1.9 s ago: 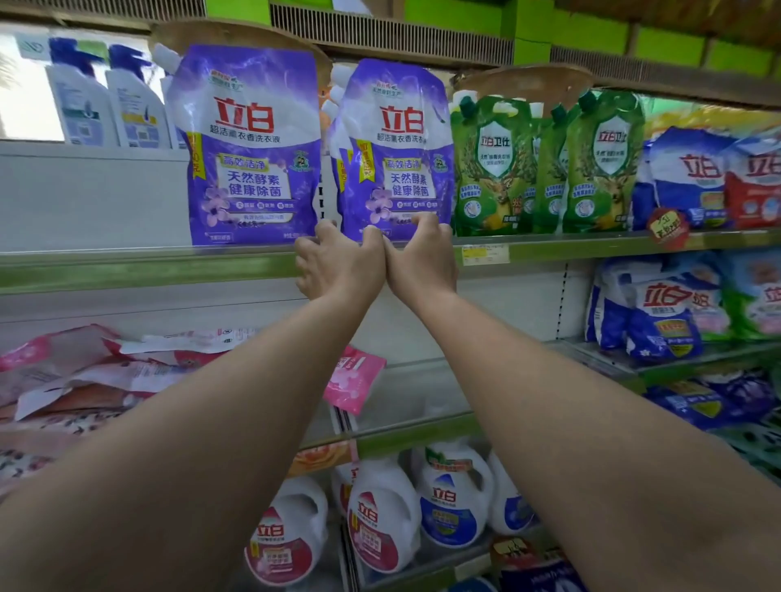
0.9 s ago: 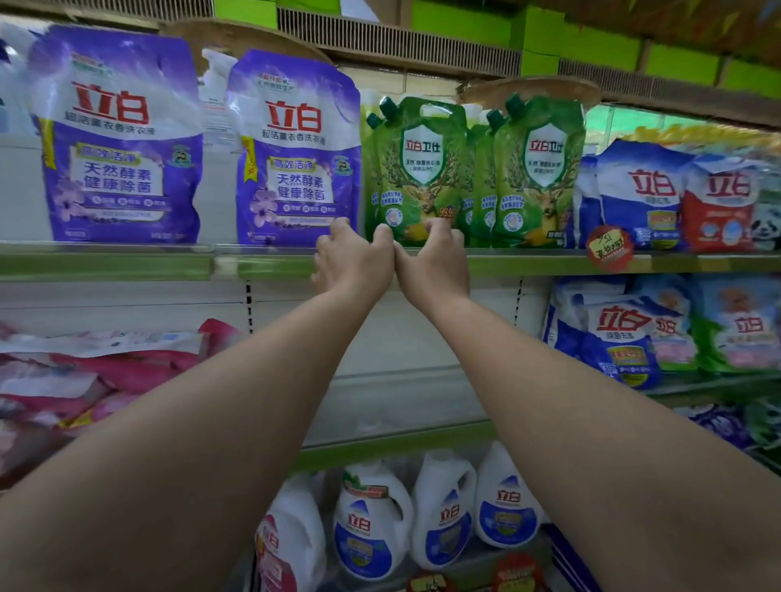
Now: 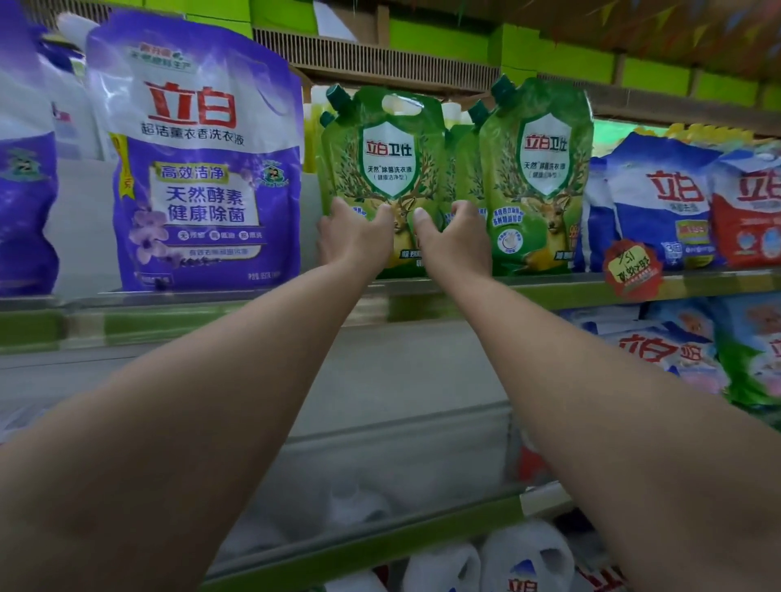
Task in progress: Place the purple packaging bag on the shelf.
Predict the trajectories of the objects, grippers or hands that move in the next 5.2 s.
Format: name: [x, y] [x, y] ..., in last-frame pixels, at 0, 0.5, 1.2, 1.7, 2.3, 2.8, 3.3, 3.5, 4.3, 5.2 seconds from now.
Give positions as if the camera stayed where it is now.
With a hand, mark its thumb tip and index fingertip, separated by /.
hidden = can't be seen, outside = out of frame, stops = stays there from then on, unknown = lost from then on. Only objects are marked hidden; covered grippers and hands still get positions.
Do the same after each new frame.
left hand: [384, 197]/[347, 200] [383, 193]/[325, 180] [408, 207]/[322, 197] [394, 198]/[320, 206] [334, 155]/[351, 192] [329, 165]/[349, 184] [321, 210]/[337, 217] [357, 216]/[371, 225] [349, 213]/[378, 225] [320, 204]/[322, 209]
right hand: [420, 203]/[451, 201] [422, 192]/[451, 194] [411, 203]/[451, 194] [417, 200]/[462, 198] [422, 199]/[454, 205] [435, 198]/[449, 212] [441, 196]/[448, 213] [441, 196]/[448, 211] [454, 202]/[447, 223] [458, 201]/[446, 220]

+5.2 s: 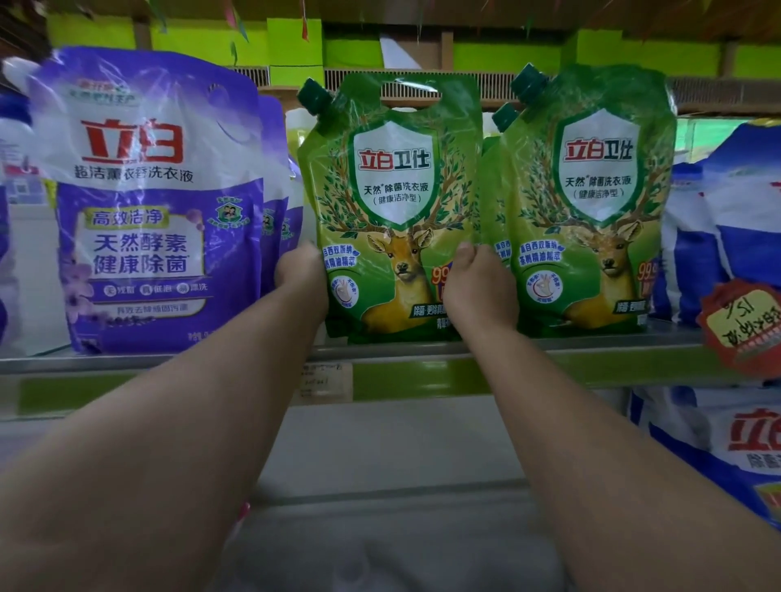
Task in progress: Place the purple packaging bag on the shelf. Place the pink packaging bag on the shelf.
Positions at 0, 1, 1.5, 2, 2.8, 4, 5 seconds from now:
left hand: [308, 241]/[316, 245] [304, 225]/[328, 268] [304, 219]/[325, 260] [320, 207]/[317, 248] [335, 212]/[306, 239] [343, 271]/[327, 279] [15, 386]/[40, 383]
right hand: [470, 233]/[460, 256] [472, 238]/[478, 251] [464, 226]/[478, 247] [447, 223]/[480, 238] [441, 223]/[474, 232] [406, 274]/[416, 273] [7, 400]/[91, 366]

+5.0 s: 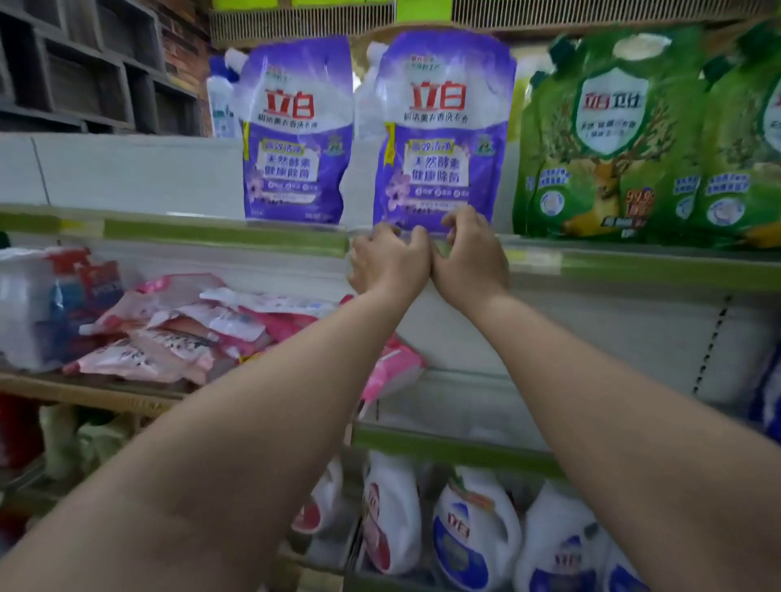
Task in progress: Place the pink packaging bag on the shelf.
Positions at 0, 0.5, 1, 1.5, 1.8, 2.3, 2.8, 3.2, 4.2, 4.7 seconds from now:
pink and white detergent pouch: [271, 305] [271, 305] [271, 305] [271, 305] [271, 305] [271, 305] [271, 305] [271, 305] [271, 305] [304, 321]
pink and white detergent pouch: [388, 364] [388, 364] [388, 364] [388, 364] [388, 364] [388, 364] [365, 344] [369, 344] [390, 363] [394, 369]
left hand: [415, 225]/[401, 231] [371, 285]/[364, 292] [354, 329]/[352, 341] [337, 368]/[336, 378] [336, 389]/[335, 402] [354, 374]/[348, 383] [355, 354]/[355, 369] [371, 345]/[370, 367] [400, 364]/[401, 373] unknown
right hand: [422, 228]/[443, 220] [381, 288]/[402, 277] [361, 332]/[383, 320] [346, 374]/[364, 359] [349, 394]/[365, 380] [357, 382]/[372, 361] [361, 384]/[373, 341] [362, 382]/[376, 347] [398, 353]/[414, 354] [319, 358]/[346, 320]

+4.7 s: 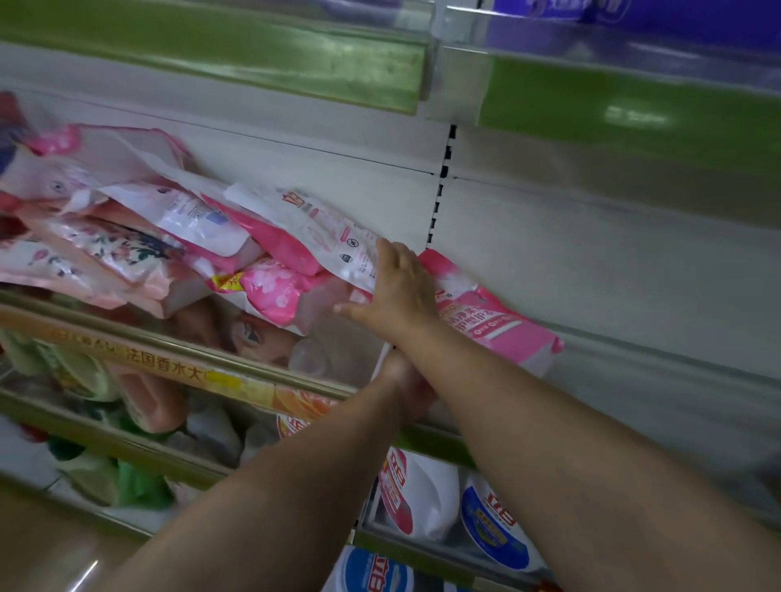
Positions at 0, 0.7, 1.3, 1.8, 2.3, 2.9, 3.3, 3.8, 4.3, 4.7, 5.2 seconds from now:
pink and white detergent pouch: [311, 234] [367, 258] [470, 255] [543, 244] [756, 323] outside outside outside outside outside outside
right hand: [334, 303]/[378, 241] [406, 269]/[399, 256] [504, 274]/[494, 286] [624, 262]/[593, 283] outside outside outside outside outside outside outside

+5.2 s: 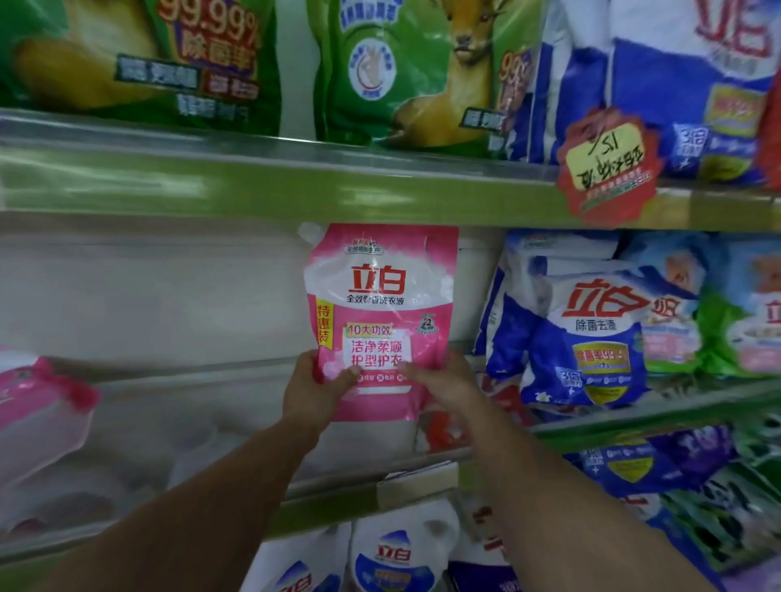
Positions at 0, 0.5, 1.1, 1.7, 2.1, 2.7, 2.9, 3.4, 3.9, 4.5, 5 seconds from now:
pink and white detergent pouch: [379, 317] [387, 299] [375, 302] stops
left hand: [361, 362]/[337, 351] [378, 344]/[352, 331] [366, 344]/[341, 336] [352, 344]/[317, 337] [317, 355]/[282, 349] [304, 358]/[277, 354] [312, 350]/[287, 346] [368, 338]/[349, 329] [356, 326]/[348, 324] [315, 342]/[326, 342] [325, 338]/[326, 338]
right hand: [395, 371]/[405, 364] [415, 333]/[425, 325] [405, 335]/[417, 328] [404, 325]/[419, 332] [389, 324]/[401, 324] [421, 243]/[437, 241] [426, 244]/[438, 249] [422, 249]/[429, 271] [421, 305]/[415, 304] [431, 301]/[423, 306] [429, 304]/[415, 305]

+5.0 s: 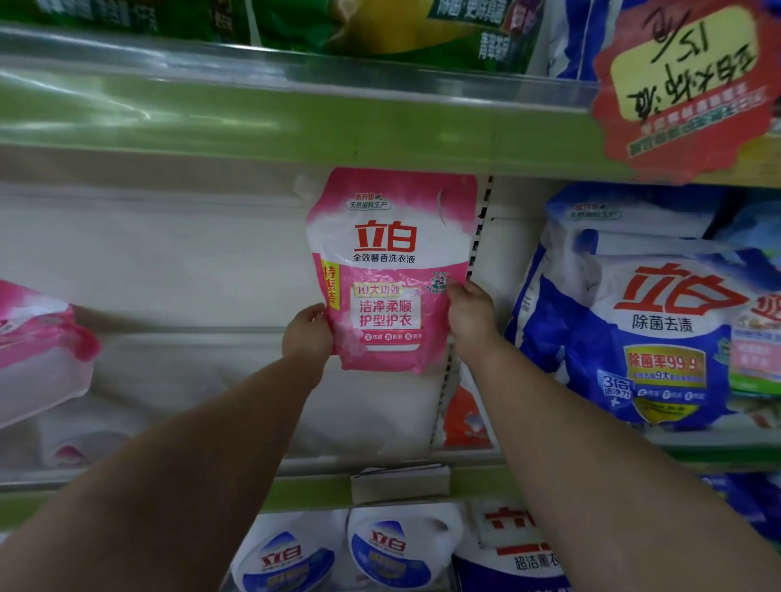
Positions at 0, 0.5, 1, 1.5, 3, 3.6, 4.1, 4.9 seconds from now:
pink and white detergent pouch: [39, 348] [39, 348] [39, 348] [39, 348] [93, 349] [169, 353] [227, 357] [250, 297]
left hand: [330, 310]/[333, 310] [309, 315]/[319, 320] [264, 337]/[276, 347] [194, 361]/[202, 373] outside [32, 373]/[10, 343] [78, 398]/[77, 334] [111, 342]/[98, 313]
right hand: [447, 281]/[431, 281] [452, 288]/[449, 297] [342, 311]/[355, 334] [267, 329]/[279, 355] [17, 376]/[53, 345] [122, 326]/[137, 347] [166, 326]/[166, 366] [209, 326]/[212, 308]

